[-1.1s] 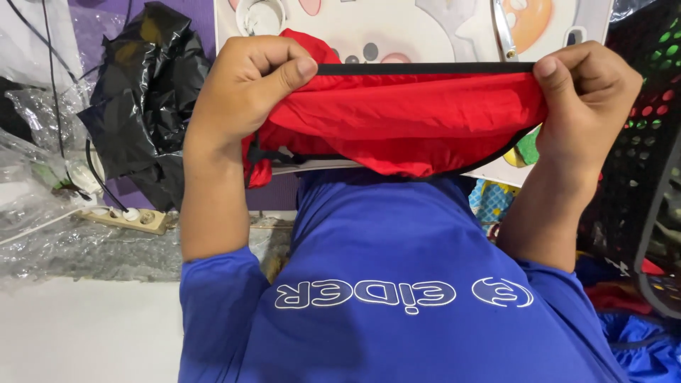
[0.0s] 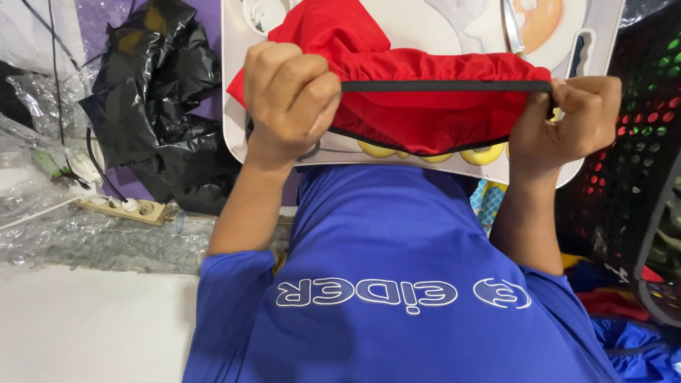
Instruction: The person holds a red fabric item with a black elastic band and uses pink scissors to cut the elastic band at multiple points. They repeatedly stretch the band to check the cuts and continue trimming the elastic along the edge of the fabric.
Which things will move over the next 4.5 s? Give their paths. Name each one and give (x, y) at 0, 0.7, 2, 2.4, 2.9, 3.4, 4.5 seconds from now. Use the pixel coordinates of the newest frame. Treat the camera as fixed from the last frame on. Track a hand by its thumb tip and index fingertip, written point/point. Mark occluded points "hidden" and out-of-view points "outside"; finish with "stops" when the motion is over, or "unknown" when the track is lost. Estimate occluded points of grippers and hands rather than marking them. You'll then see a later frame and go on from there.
red fabric item with black elastic band: (399, 90) (405, 84) (407, 79) (409, 81) stops
left hand: (309, 62)/(327, 82) (379, 81)/(387, 94) (366, 91)/(353, 97) (366, 112)/(359, 101) (361, 99)/(361, 92) (374, 97)/(369, 94) (391, 120)/(390, 99)
right hand: (558, 85)/(557, 101) (464, 87)/(462, 86) (547, 89)/(534, 89) (550, 79)/(544, 89) (536, 80)/(531, 90) (446, 101)/(490, 80) (415, 103)/(418, 95)

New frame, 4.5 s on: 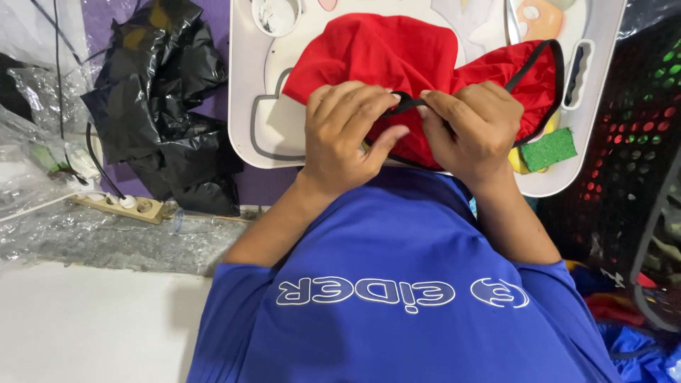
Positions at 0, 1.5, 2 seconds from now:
left hand: (399, 120)/(398, 99) (378, 91)/(374, 110) (395, 96)/(391, 113)
right hand: (422, 104)/(425, 97) (438, 100)/(446, 114) (411, 109)/(417, 94)

